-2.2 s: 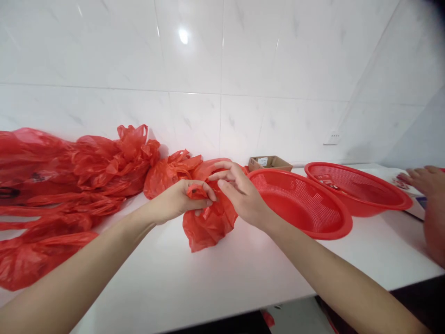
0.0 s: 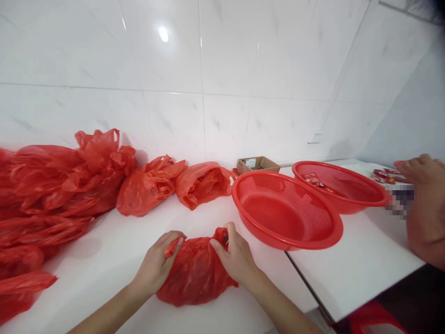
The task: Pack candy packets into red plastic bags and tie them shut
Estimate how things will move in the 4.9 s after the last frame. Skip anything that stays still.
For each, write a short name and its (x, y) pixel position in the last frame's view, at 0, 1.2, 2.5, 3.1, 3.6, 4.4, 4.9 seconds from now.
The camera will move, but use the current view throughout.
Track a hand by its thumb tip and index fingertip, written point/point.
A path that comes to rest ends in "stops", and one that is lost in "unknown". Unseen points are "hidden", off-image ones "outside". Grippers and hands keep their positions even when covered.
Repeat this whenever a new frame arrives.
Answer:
red plastic bag of candy: (195, 273) (198, 260) (171, 266) (76, 314) hidden hidden hidden
red plastic colander: (286, 210) (286, 210) (286, 210) (286, 210) (286, 210) (292, 206) (339, 209)
red plastic colander with label: (339, 186) (339, 186) (339, 186) (339, 186) (339, 186) (342, 166) (287, 175)
left hand: (183, 241)/(181, 253) (194, 233)/(194, 238) (135, 244)/(135, 251) (70, 302)/(66, 310) unknown
right hand: (215, 241)/(223, 238) (211, 233)/(213, 236) (205, 226)/(211, 239) (204, 223)/(206, 226) unknown

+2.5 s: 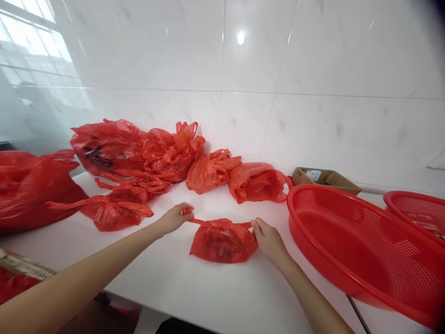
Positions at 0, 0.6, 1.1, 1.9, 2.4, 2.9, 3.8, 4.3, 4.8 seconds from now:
red plastic bag of candy: (222, 241) (167, 241) hidden hidden hidden hidden hidden (133, 212) (133, 212)
red plastic bag of candy: hidden hidden hidden hidden hidden hidden hidden (251, 241) (294, 266)
red plastic colander: (369, 246) (369, 246) (369, 246) (377, 242) outside outside stops
red plastic colander with label: (421, 215) (421, 215) (421, 215) outside (420, 199) (357, 253) (372, 245) stops
red bag holding spare bags: (257, 183) (257, 183) (257, 183) (257, 183) (257, 183) (257, 183) (260, 193) (258, 196) (264, 180)
left hand: (197, 212)/(195, 218) (167, 230)/(163, 235) unknown
right hand: (253, 222)/(256, 236) (257, 218)/(255, 221) unknown

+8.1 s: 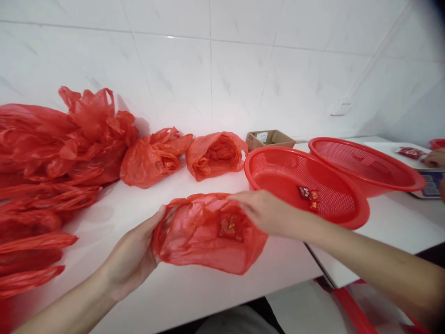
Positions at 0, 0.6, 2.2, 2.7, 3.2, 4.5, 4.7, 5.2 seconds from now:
red plastic bag of candy: (209, 234) (212, 238) (212, 235) (212, 237) (212, 239) (203, 221) (201, 215) (185, 212)
dark red candy packet: (305, 192) (295, 191) (210, 234) (210, 234) (210, 234) hidden hidden hidden
red and yellow candy packet: (314, 201) (314, 201) hidden hidden (264, 181) hidden hidden hidden
left hand: (172, 207)/(185, 203) (169, 218)/(167, 198) (174, 230)/(177, 218) unknown
right hand: (249, 193)/(234, 190) (295, 197)/(294, 195) unknown

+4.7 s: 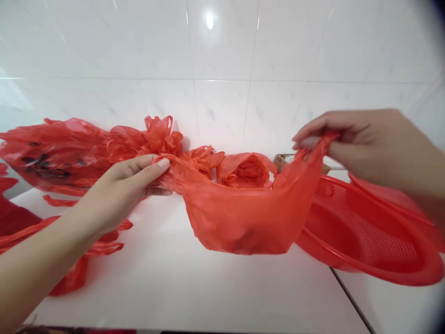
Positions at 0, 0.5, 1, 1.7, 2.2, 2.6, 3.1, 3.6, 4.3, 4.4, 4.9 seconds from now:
red plastic bag of candy: (243, 218) (232, 213) (220, 224) (195, 222) (212, 214) (211, 211) (236, 246) (233, 236) (222, 208) (217, 208) (238, 222)
left hand: (172, 164)/(172, 171) (235, 168)/(237, 143) (224, 160)/(229, 177) (186, 166)/(190, 179) (187, 180)/(178, 193) (210, 160)/(210, 179) (186, 171)/(194, 176) (201, 246)/(203, 240) (181, 212)/(181, 213) (181, 222)/(178, 223) (188, 183)/(194, 186)
right hand: (318, 140)/(302, 138) (260, 152)/(263, 152) (234, 231)/(229, 205) (224, 225)/(224, 219) (238, 190)/(240, 193) (250, 196)/(248, 189) (254, 178)/(245, 186) (262, 177)/(252, 183) (270, 172)/(259, 179) (269, 170)/(258, 178) (247, 159)/(241, 171)

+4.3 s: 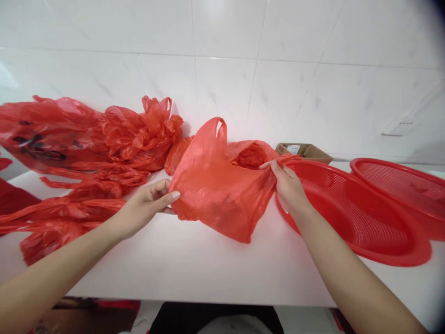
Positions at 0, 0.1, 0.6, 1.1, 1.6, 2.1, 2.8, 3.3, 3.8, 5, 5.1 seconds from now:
red plastic bag of candy: (222, 193) (218, 193) (239, 205) (233, 189) (232, 217) (219, 224) (222, 218) (224, 218) (214, 208) (221, 202) (220, 203)
left hand: (182, 195)/(182, 196) (182, 205)/(178, 206) (189, 166)/(195, 170) (204, 138)/(203, 146) (231, 150)/(237, 160) (238, 206)/(236, 202) (235, 178)/(236, 185) (224, 168)/(234, 163) (156, 203)/(160, 219) (209, 186)/(212, 183) (208, 187)/(212, 184)
right hand: (274, 158)/(261, 166) (273, 156)/(260, 164) (253, 141)/(245, 155) (284, 144)/(273, 134) (230, 154)/(235, 153) (230, 157)/(223, 149) (241, 158)/(240, 159) (234, 169)/(226, 176) (249, 182)/(248, 194) (238, 201)/(244, 198) (237, 202)/(243, 199)

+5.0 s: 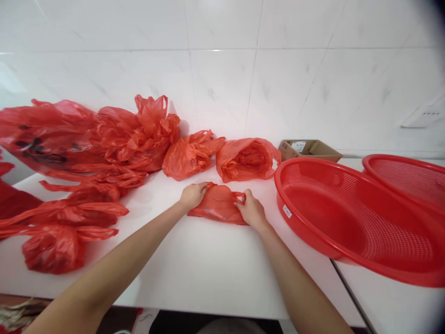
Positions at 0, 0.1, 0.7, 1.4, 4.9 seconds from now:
red plastic bag of candy: (220, 204) (219, 206) (216, 214) (215, 215) outside
left hand: (207, 187)/(211, 184) (206, 189)/(211, 185) (195, 202)/(203, 197) (193, 184)/(201, 189) outside

